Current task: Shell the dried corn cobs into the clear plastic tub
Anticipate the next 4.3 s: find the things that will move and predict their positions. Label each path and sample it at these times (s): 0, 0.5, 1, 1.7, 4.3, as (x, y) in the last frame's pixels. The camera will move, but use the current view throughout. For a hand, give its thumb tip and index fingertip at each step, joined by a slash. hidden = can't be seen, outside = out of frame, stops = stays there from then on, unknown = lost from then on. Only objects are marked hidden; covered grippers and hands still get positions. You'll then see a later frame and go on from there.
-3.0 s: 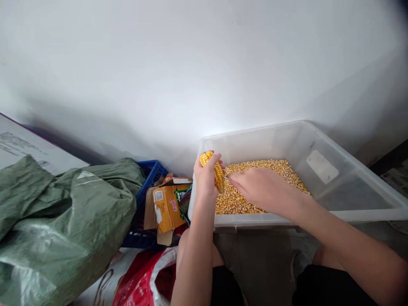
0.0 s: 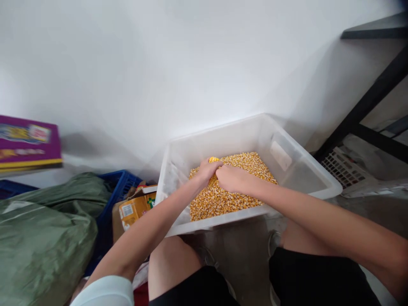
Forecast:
dried yellow corn cob: (214, 167) (211, 171) (208, 168) (210, 168) (205, 164)
left hand: (224, 164)/(220, 165) (221, 161)/(220, 164) (216, 156)/(213, 158) (219, 157)/(215, 158) (210, 150)/(209, 154)
right hand: (222, 180)/(221, 179) (220, 175)/(221, 179) (221, 173)/(222, 176) (223, 175)/(222, 178) (217, 170)/(222, 176)

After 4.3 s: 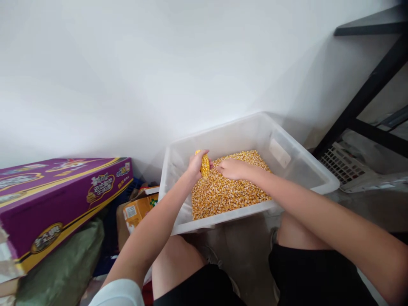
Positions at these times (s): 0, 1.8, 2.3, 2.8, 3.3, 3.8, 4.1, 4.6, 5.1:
dried yellow corn cob: (204, 164) (209, 168) (212, 169) (214, 170) (215, 170) (216, 167) (214, 166) (217, 170) (216, 172)
left hand: (209, 151)/(208, 154) (215, 156)/(215, 159) (218, 153)/(218, 159) (218, 153)/(218, 160) (218, 159)/(221, 162) (215, 154)/(221, 158) (213, 152)/(218, 155) unknown
right hand: (217, 170)/(221, 176) (222, 168)/(224, 171) (224, 164)/(225, 168) (223, 170)/(223, 173) (222, 173)/(221, 174) (222, 171)/(221, 174) (220, 171)/(222, 175) (213, 177)/(217, 171) (219, 165)/(226, 168)

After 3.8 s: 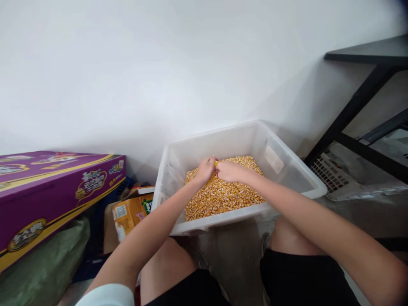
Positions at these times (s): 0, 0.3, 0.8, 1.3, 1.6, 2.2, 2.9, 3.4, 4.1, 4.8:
dried yellow corn cob: (214, 169) (212, 168) (215, 172) (213, 174) (204, 163) (223, 156) (235, 157) (234, 156) (233, 154) (232, 151)
small pink-handled metal shelling tool: (217, 171) (216, 170) (220, 168) (222, 166) (228, 162) (230, 163) (240, 160) hidden hidden (243, 154)
right hand: (219, 173)/(218, 176) (218, 173)/(220, 177) (211, 178)/(214, 173) (217, 167)/(223, 171) (221, 155)/(223, 160) (223, 144)/(225, 156) (233, 146)/(234, 152) unknown

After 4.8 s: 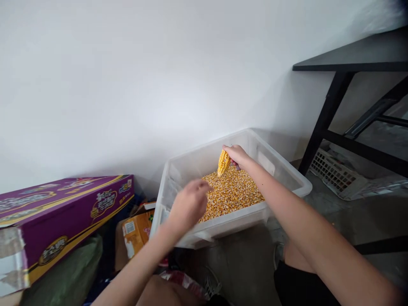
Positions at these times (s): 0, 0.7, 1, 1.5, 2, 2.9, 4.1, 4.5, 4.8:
small pink-handled metal shelling tool: (234, 163) (229, 170) (229, 169) (226, 169) (227, 170) hidden hidden hidden hidden
left hand: (210, 198)/(217, 194) (222, 156)/(221, 160) (221, 163)/(221, 159) (217, 163)/(218, 159) (212, 158)/(219, 166) (217, 168)/(220, 164) (216, 168)/(218, 169) stops
right hand: (223, 147)/(227, 155) (222, 148)/(223, 154) (221, 151)/(222, 157) (220, 151)/(220, 159) (218, 151)/(220, 157) (220, 151)/(223, 156) (217, 155)/(222, 159) stops

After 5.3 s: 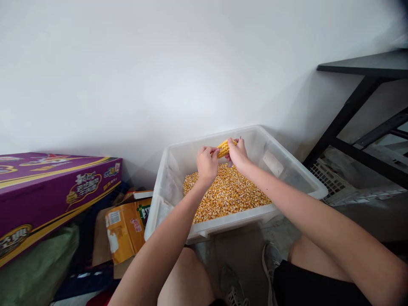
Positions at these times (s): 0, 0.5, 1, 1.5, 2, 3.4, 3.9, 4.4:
dried yellow corn cob: (225, 148) (224, 148) (221, 151) (227, 161) (230, 160) (225, 157) (224, 157) (214, 155)
small pink-handled metal shelling tool: hidden hidden hidden hidden hidden (234, 162) (234, 162) (229, 149)
left hand: (217, 150)/(218, 151) (218, 152)/(218, 158) (218, 158)/(216, 163) (222, 162)/(224, 164) (224, 161)/(225, 161) (227, 155)/(227, 152) (227, 155)/(227, 153) (210, 148)/(214, 151)
right hand: (229, 138)/(231, 140) (225, 142)/(229, 139) (219, 147)/(223, 142) (225, 147)/(227, 150) (228, 148)/(228, 152) (224, 147)/(226, 150) (224, 148)/(226, 151) (228, 147)/(227, 153)

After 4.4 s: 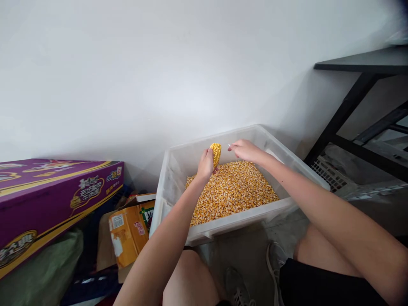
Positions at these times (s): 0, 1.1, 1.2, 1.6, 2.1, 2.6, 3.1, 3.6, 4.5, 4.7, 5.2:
dried yellow corn cob: (215, 156) (224, 155) (223, 155) (223, 158) (222, 170) (216, 165) (220, 163) (223, 160) (219, 160) stops
small pink-handled metal shelling tool: (230, 149) hidden hidden hidden hidden (230, 160) (229, 162) (230, 161) (231, 161) (235, 156) (232, 154)
left hand: (212, 148)/(215, 151) (226, 150)/(222, 155) (226, 151)/(223, 156) (226, 152)/(223, 158) (227, 156)/(227, 163) (219, 153)/(222, 160) (224, 153)/(223, 157) (227, 154)/(225, 156) (224, 151)/(224, 157) (226, 155)/(223, 153) (223, 149)/(221, 150)
right hand: (229, 147)/(229, 153) (223, 166)/(222, 166) (225, 167)/(224, 166) (230, 166)/(226, 165) (231, 169)/(229, 169) (232, 163)/(232, 168) (233, 165)/(231, 169) (233, 167)/(232, 166) (233, 165)/(232, 168) (237, 159)/(236, 163) (234, 157)/(231, 160)

